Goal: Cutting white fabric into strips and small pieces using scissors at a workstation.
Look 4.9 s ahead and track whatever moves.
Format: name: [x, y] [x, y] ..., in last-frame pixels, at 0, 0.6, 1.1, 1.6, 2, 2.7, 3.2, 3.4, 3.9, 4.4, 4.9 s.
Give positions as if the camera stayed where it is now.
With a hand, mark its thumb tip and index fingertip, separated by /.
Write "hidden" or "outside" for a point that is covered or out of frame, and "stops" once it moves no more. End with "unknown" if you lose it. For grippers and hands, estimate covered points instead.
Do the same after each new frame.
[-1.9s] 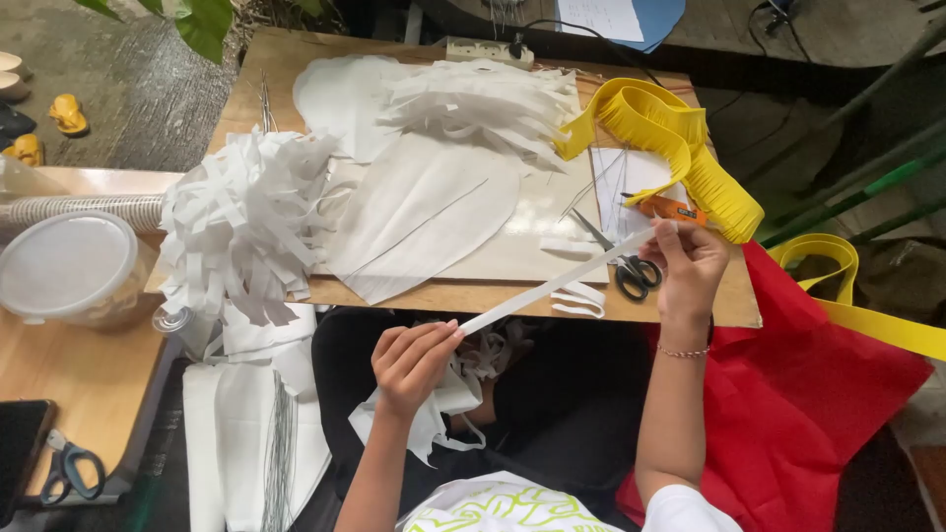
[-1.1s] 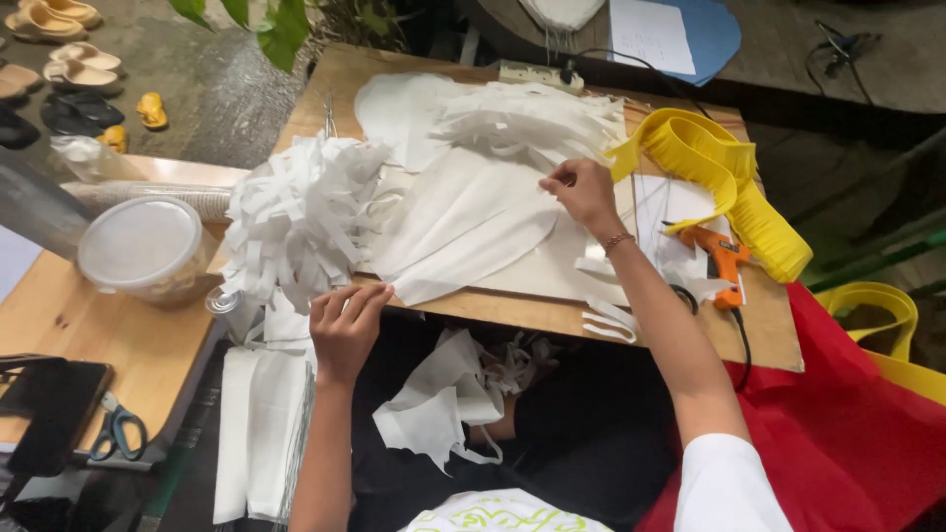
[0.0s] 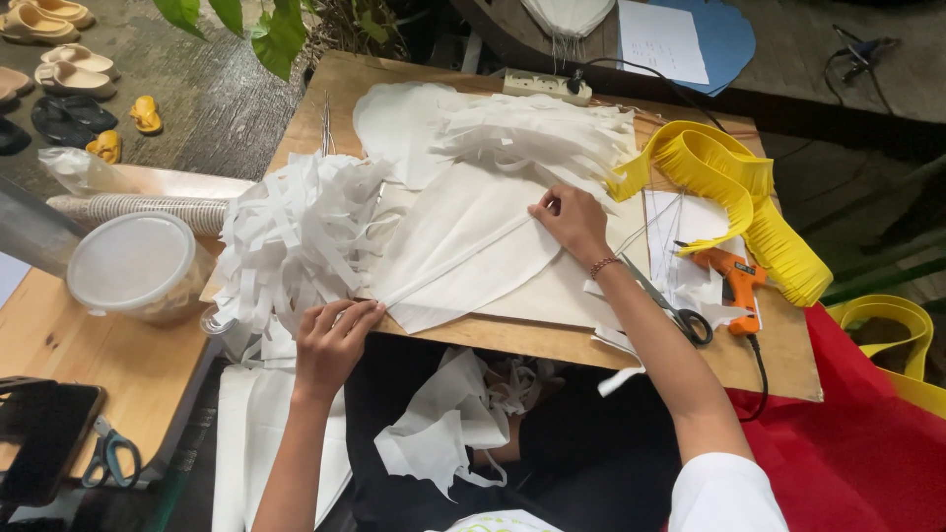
long white fabric strip: [458, 259] [459, 258] [483, 201] [543, 116] hidden hidden hidden hidden hidden hidden hidden
bunch of white fabric offcuts: [451, 418] [451, 418] [451, 418] [451, 418] [451, 418] [455, 423] [469, 422] [466, 419] [460, 425] [464, 423] [474, 424]
left hand: [371, 310]/[379, 314] [368, 313]/[378, 319] [374, 246]/[377, 251] [441, 122]/[459, 112] [520, 259]/[542, 239] [531, 351]/[523, 335] [520, 371]/[517, 358] [516, 380]/[514, 361] [496, 390]/[499, 366] [417, 380]/[430, 355] [494, 410]/[477, 398]
right hand: [531, 211]/[540, 212] [531, 213]/[540, 213] [578, 150]/[588, 155] [645, 154]/[653, 131] [620, 362]/[621, 332] [619, 390]/[628, 397] [600, 410]/[605, 409] [565, 403]/[573, 388] [606, 383]/[614, 379] [622, 377]/[632, 370] [524, 412]/[530, 401]

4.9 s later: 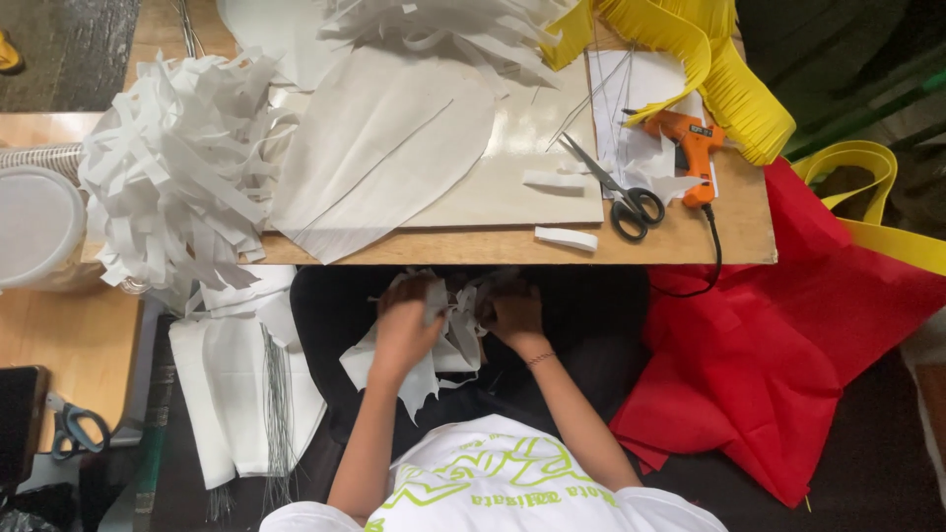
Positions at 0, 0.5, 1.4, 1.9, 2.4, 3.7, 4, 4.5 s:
white fabric strip: [566, 236] [566, 236] [566, 236] [566, 236] [566, 236] [521, 286] [527, 312] [536, 276]
bunch of white fabric offcuts: [429, 337] [427, 337] [420, 336] [418, 340] [418, 341] [396, 389] stops
left hand: [444, 320]/[428, 311] [456, 338]/[452, 326] [433, 315]/[427, 307] [417, 332]/[406, 322] [487, 310]/[475, 283] [505, 321]/[498, 282] [509, 311]/[499, 309] [408, 298]/[410, 293]
right hand: [483, 317]/[489, 304] [509, 278]/[511, 268] [522, 265]/[538, 270] [450, 216]/[459, 222] [493, 300]/[502, 282] [530, 296]/[535, 288] [546, 293]/[551, 291] [654, 260]/[650, 258]

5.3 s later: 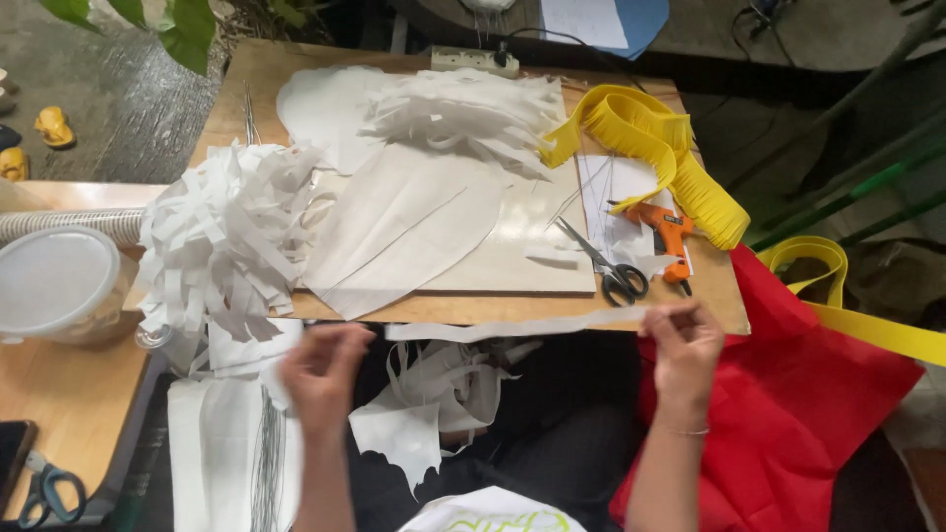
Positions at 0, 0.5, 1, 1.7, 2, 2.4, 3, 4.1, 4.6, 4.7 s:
white fabric strip: [520, 327] [484, 210] [507, 90] hidden hidden hidden hidden hidden hidden hidden
white fabric strip: [554, 254] [554, 254] [554, 254] [544, 261] [547, 259] [521, 313] [548, 313] [489, 117] hidden hidden
white fabric strip: hidden hidden hidden hidden hidden [577, 250] [577, 250] [577, 250] [577, 250] [608, 229]
left hand: [365, 331]/[360, 328] [476, 359]/[482, 354] [415, 367]/[430, 358] [466, 362]/[473, 359] [484, 372]/[494, 370] [525, 315]/[521, 314] [512, 341]/[523, 338] [391, 123]/[388, 125] [411, 142]/[400, 100] [459, 186]/[462, 147]
right hand: [646, 308]/[659, 314] [476, 107]/[470, 101] [536, 63]/[538, 58] [547, 265]/[551, 262] [540, 261]/[545, 260] [525, 332]/[529, 325] [599, 266]/[598, 259] [593, 112]/[596, 102] [556, 174]/[556, 147] [572, 244]/[569, 216]

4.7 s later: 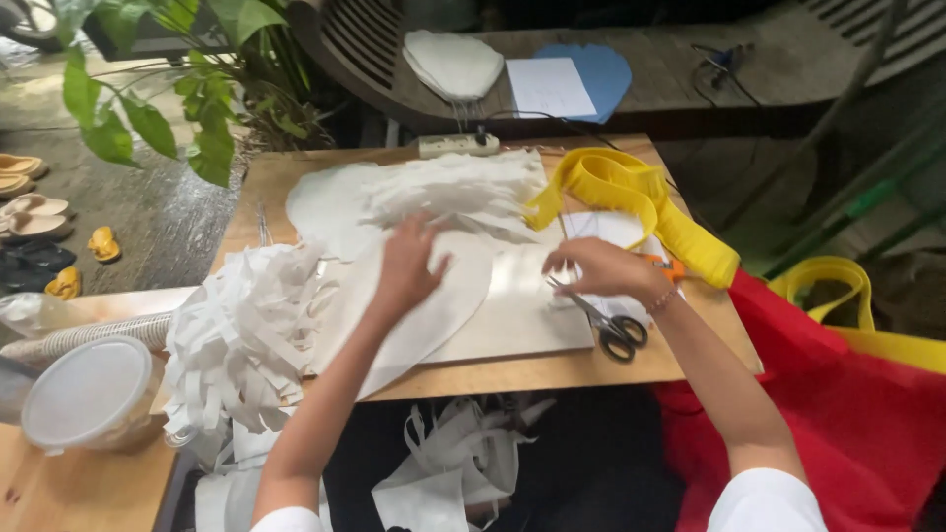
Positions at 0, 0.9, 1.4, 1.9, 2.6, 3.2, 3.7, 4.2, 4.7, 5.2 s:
white fabric strip: [560, 288] [559, 300] [576, 302] [538, 312] [467, 311] [373, 330] [357, 319] stops
left hand: [445, 258]/[443, 224] [532, 294]/[539, 295] [524, 309]/[522, 303] [443, 329]/[454, 328] [407, 335]/[391, 317] [328, 386]/[303, 393] stops
right hand: [557, 298]/[551, 272] [576, 276]/[578, 267] [611, 254]/[618, 249] [621, 241]/[616, 249] [613, 233]/[613, 231] [470, 247]/[474, 243] [459, 250]/[463, 248] stops

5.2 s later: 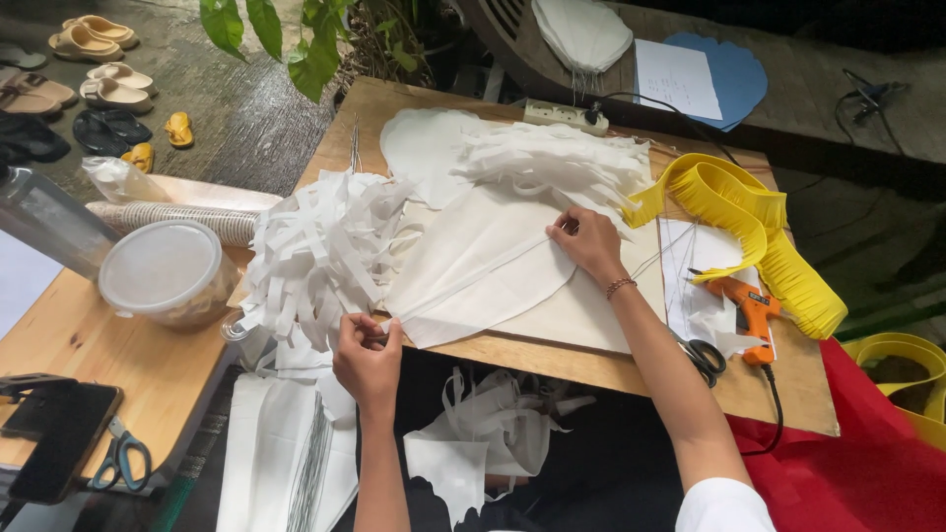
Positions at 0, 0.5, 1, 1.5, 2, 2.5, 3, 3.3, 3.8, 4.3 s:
white fabric strip: [473, 275] [530, 181] [566, 145] hidden hidden hidden hidden hidden hidden hidden
jagged white fabric scrap: hidden hidden hidden [717, 324] [772, 302] [693, 332] stops
white fabric strip: hidden hidden hidden hidden hidden hidden hidden [589, 404] [607, 436] [615, 413]
left hand: [394, 326]/[375, 331] [424, 199]/[417, 196] [470, 145]/[457, 105] [534, 260]/[527, 208] [559, 340]/[567, 316] [545, 354]/[553, 334] [552, 355]/[556, 335] [552, 362]/[568, 356] [595, 434]/[599, 425] [534, 409]/[543, 402]
right hand: [552, 231]/[557, 230] [638, 156]/[644, 156] [674, 183]/[678, 169] [715, 347]/[721, 334] [790, 312]/[783, 291] [726, 349]/[726, 323] [570, 405]/[564, 405] [598, 400]/[589, 416] [614, 434]/[614, 438] [704, 419]/[706, 432]

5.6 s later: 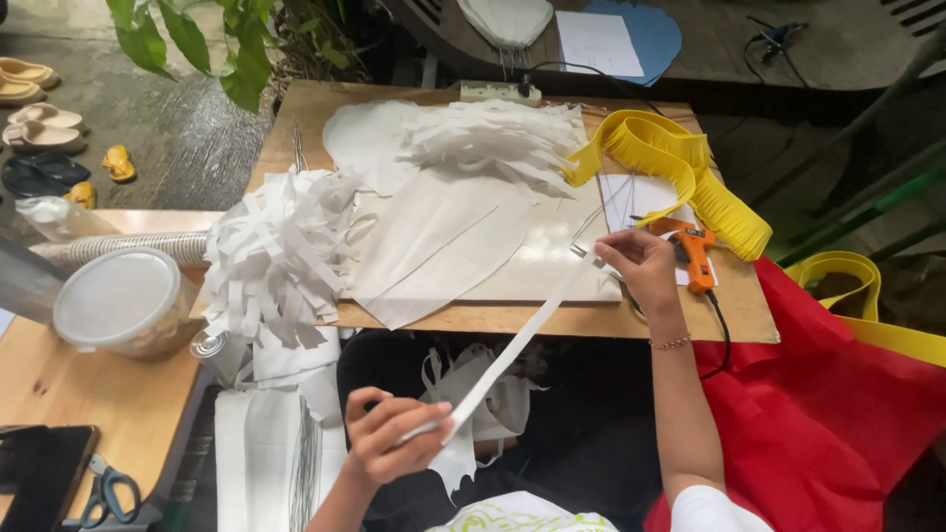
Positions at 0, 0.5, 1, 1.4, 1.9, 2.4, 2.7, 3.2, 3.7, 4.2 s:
white fabric strip: [510, 352] [497, 167] [493, 111] hidden hidden hidden hidden hidden hidden hidden
bunch of white fabric offcuts: [466, 406] [466, 406] [466, 406] [466, 406] [466, 406] [477, 406] [475, 400] [479, 421] stops
folded white fabric strip: hidden hidden hidden hidden hidden hidden [434, 365] [473, 376] [469, 384] [475, 394]
left hand: [449, 418]/[452, 428] [378, 205]/[373, 219] [410, 145]/[413, 119] [513, 281]/[522, 254] [411, 410]/[417, 398] [458, 380]/[435, 381] [432, 363]/[431, 356] [474, 369]/[471, 369] [469, 376]/[477, 378] [485, 393]/[478, 368]
right hand: [594, 249]/[598, 242] [610, 125]/[614, 113] [573, 146]/[570, 120] [610, 247]/[609, 223] [675, 326]/[671, 322] [514, 390]/[517, 379] [524, 381]/[523, 363] [500, 386]/[507, 354] [527, 366]/[525, 365] [491, 398]/[498, 367]

